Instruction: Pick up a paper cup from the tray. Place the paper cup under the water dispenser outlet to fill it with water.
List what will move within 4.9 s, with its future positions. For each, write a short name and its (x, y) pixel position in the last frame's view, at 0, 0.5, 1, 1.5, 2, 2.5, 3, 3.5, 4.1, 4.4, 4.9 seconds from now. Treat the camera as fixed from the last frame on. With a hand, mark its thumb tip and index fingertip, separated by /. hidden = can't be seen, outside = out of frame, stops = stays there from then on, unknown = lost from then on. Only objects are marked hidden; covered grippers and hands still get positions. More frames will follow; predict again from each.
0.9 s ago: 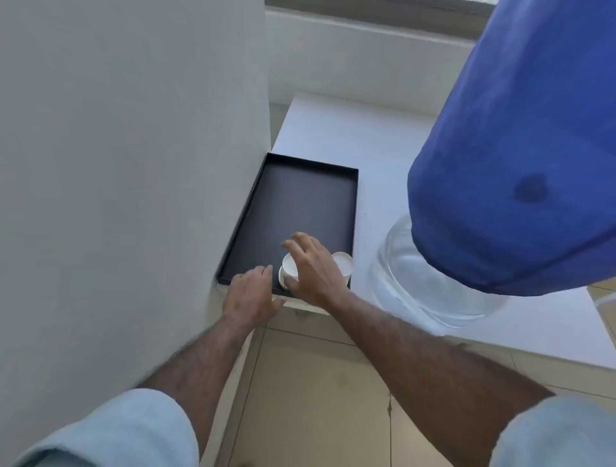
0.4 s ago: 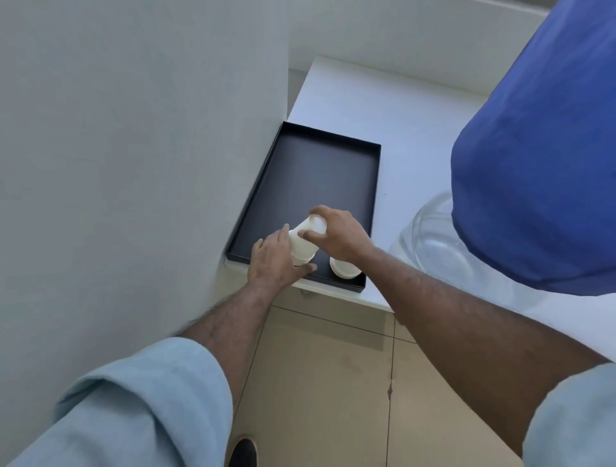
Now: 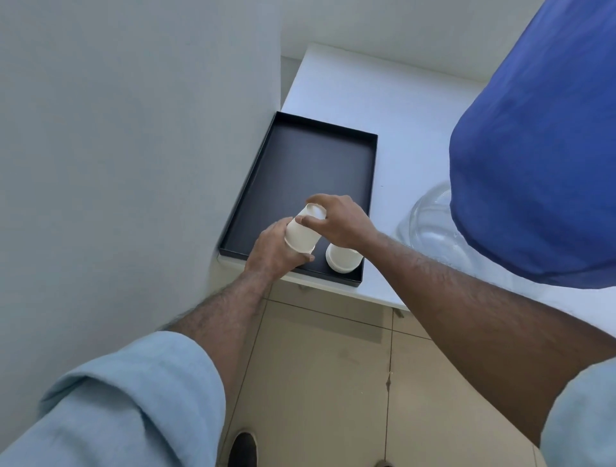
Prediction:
white paper cup: (305, 228) (324, 199) (394, 349) (427, 403) (435, 358) (435, 348) (430, 346) stops
left hand: (315, 257)/(298, 225) (314, 258)/(295, 231) (320, 258)/(294, 236) (312, 298)/(267, 243) (446, 369)/(448, 333) (470, 337)/(458, 340) (468, 329)/(457, 340) (464, 330)/(458, 336) (462, 330)/(455, 338) (461, 331)/(459, 337) (463, 331)/(461, 337)
right hand: (298, 213)/(306, 201) (324, 182)/(335, 173) (396, 378)/(395, 351) (416, 432)/(421, 392) (423, 379)/(430, 349) (417, 360)/(429, 330) (414, 359)/(428, 331) (414, 362)/(435, 333) stops

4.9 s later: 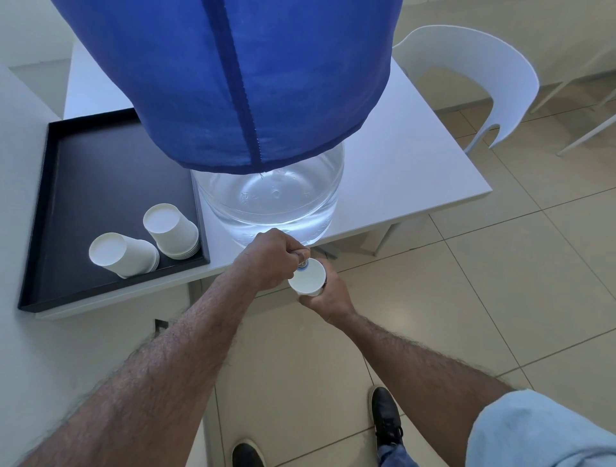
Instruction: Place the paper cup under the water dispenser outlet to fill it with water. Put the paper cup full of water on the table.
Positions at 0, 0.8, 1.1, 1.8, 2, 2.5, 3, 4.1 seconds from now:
white paper cup: (308, 278) (304, 279) (305, 280) (305, 279) (306, 278) (307, 277) (307, 277) (352, 271)
left hand: (304, 250)/(310, 256) (303, 248)/(305, 258) (304, 250)/(306, 261) (304, 251)/(308, 262) (300, 251)/(305, 263) (304, 261)/(311, 256) (303, 262)/(311, 254) (241, 350)/(237, 320)
right hand: (299, 299)/(305, 264) (296, 298)/(304, 269) (298, 298)/(306, 270) (296, 297)/(306, 268) (299, 297)/(307, 269) (298, 295)/(305, 266) (300, 296)/(308, 265) (341, 292)/(354, 259)

